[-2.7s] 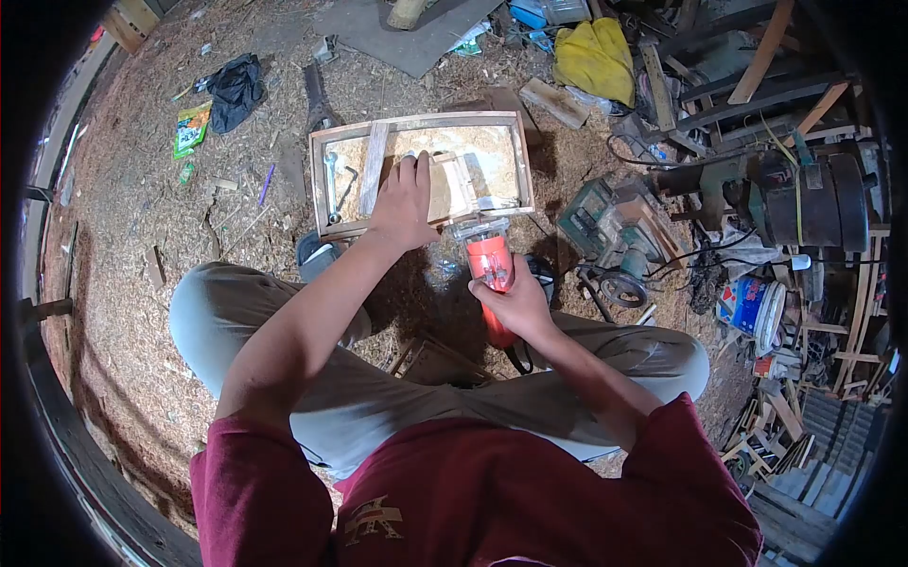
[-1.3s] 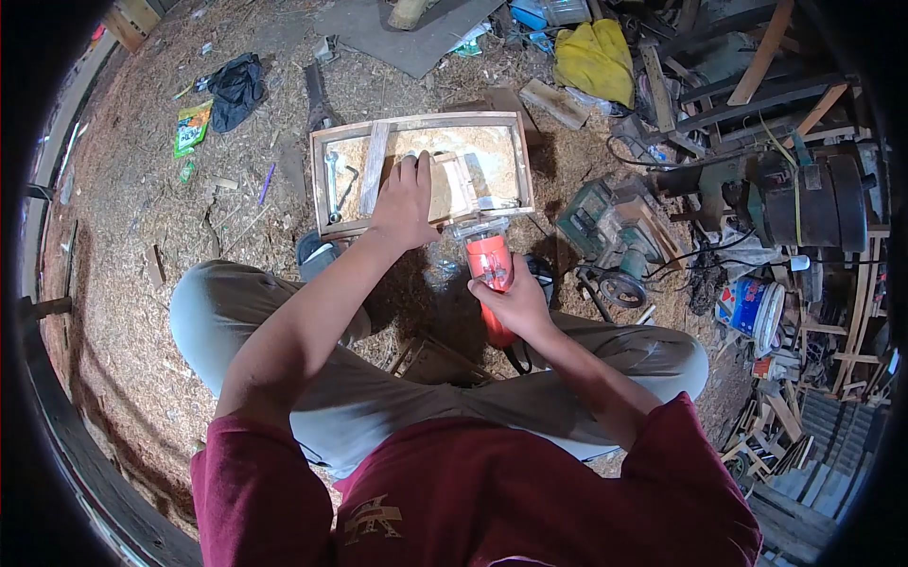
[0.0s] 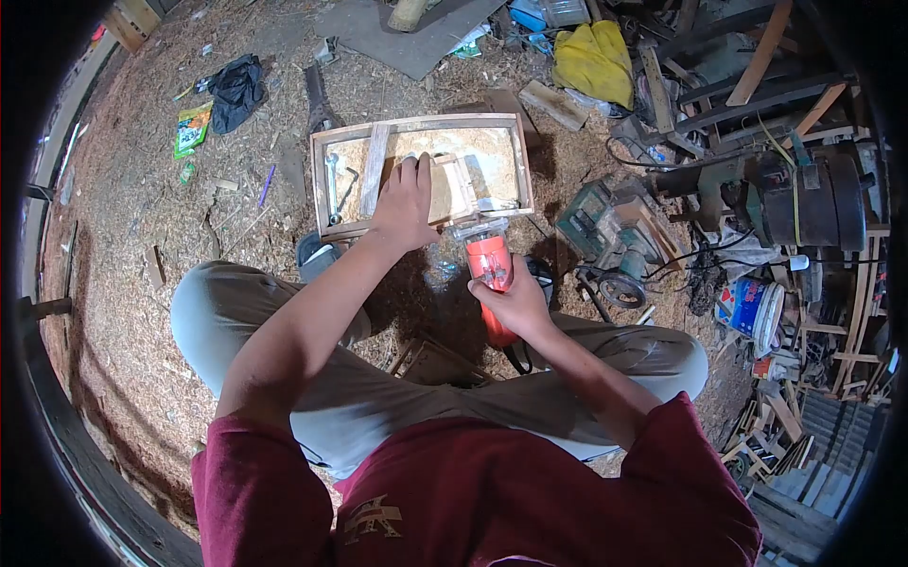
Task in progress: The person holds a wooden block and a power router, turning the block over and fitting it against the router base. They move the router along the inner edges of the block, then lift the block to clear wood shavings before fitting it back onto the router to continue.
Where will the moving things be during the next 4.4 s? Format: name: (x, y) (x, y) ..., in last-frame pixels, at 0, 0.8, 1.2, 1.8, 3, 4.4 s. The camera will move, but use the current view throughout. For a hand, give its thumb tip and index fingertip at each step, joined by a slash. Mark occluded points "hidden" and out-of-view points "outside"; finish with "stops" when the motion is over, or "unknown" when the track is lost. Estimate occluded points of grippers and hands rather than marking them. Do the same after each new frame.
orange power router: (491, 278) (491, 277) (491, 278) (491, 278) (515, 285) (700, 297)
square hollowed wooden block: (438, 189) (439, 189) (438, 189) (438, 189) (449, 187) (479, 9)
right hand: (473, 284)/(501, 273) (473, 285)/(503, 273) (474, 286)/(502, 273) (473, 285)/(502, 273) (499, 283)/(513, 275) (720, 308)/(703, 234)

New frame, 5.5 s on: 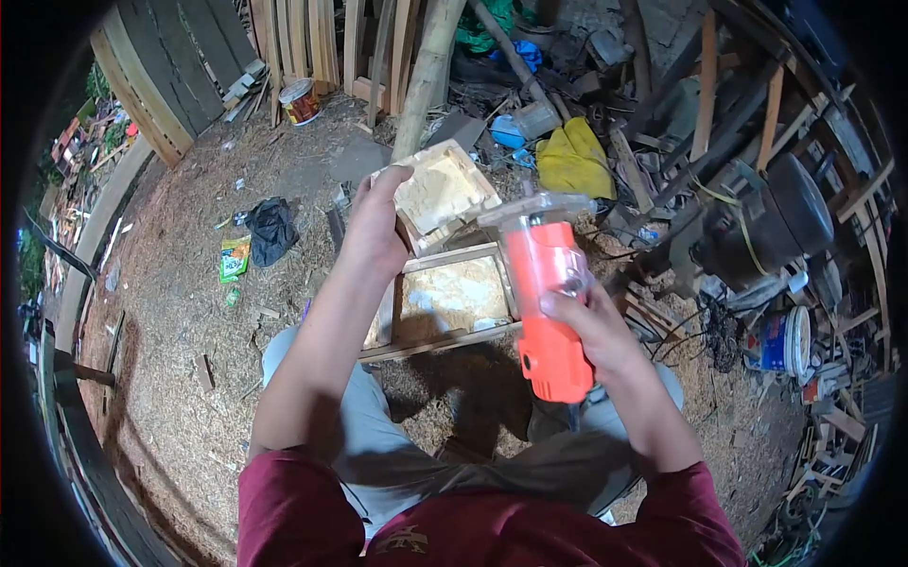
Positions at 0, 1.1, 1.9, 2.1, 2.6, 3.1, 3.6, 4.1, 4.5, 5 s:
orange power router: (546, 298) (460, 359) (500, 358) (500, 359) (493, 372) stops
square hollowed wooden block: (441, 197) (399, 179) (433, 203) (440, 207) (434, 216) (444, 217) (447, 221) stops
left hand: (399, 170)/(419, 164) (325, 141)/(361, 128) (391, 162)/(404, 158) (397, 164)/(417, 150) (390, 176)/(415, 157) (401, 177)/(430, 158) (406, 180)/(436, 160) stops
right hand: (540, 297)/(535, 272) (448, 408)/(443, 333) (484, 394)/(483, 335) (484, 392)/(488, 338) (475, 410)/(476, 349) stops

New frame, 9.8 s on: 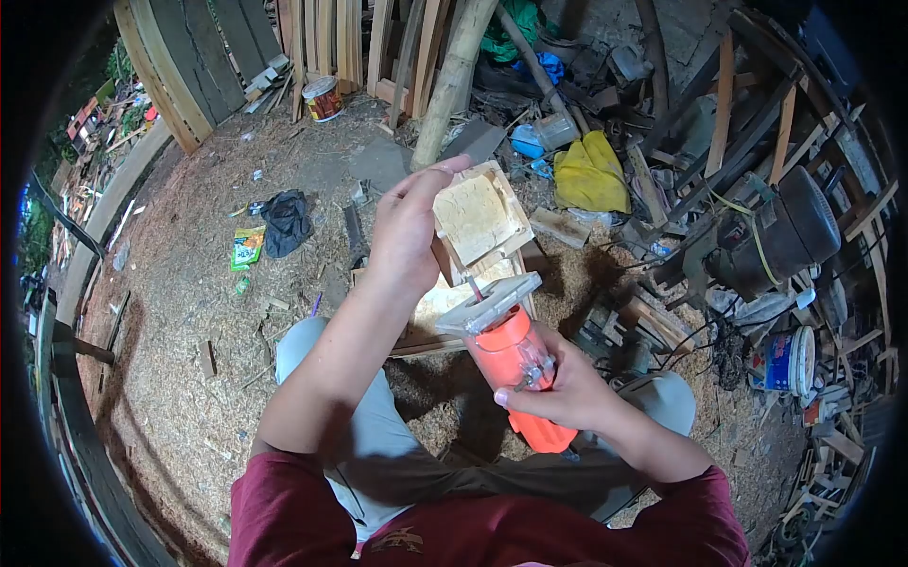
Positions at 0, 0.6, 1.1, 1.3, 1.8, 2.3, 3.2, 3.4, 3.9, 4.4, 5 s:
orange power router: (515, 360) (514, 360) (515, 359) (516, 358) (514, 359) (515, 359) (522, 356) (520, 359) (537, 357) (595, 294) (584, 306)
square hollowed wooden block: (477, 221) (479, 222) (479, 222) (479, 222) (479, 223) (479, 223) (474, 221) (473, 215) (439, 178) (443, 179) (480, 224)
left hand: (442, 171)/(465, 162) (445, 173)/(466, 164) (446, 174)/(467, 165) (446, 174)/(467, 165) (448, 176)/(468, 165) (446, 175)/(467, 167) (447, 176)/(463, 165) (431, 168)/(452, 155) (381, 143)/(404, 126) (386, 135)/(407, 118) (433, 186)/(466, 190)
right hand: (496, 396)/(503, 348) (495, 395)/(501, 344) (496, 393)/(501, 341) (496, 393)/(502, 340) (495, 395)/(502, 344) (495, 394)/(501, 343) (502, 390)/(507, 338) (501, 394)/(507, 342) (518, 391)/(521, 328) (590, 296)/(583, 261) (589, 280)/(567, 288)

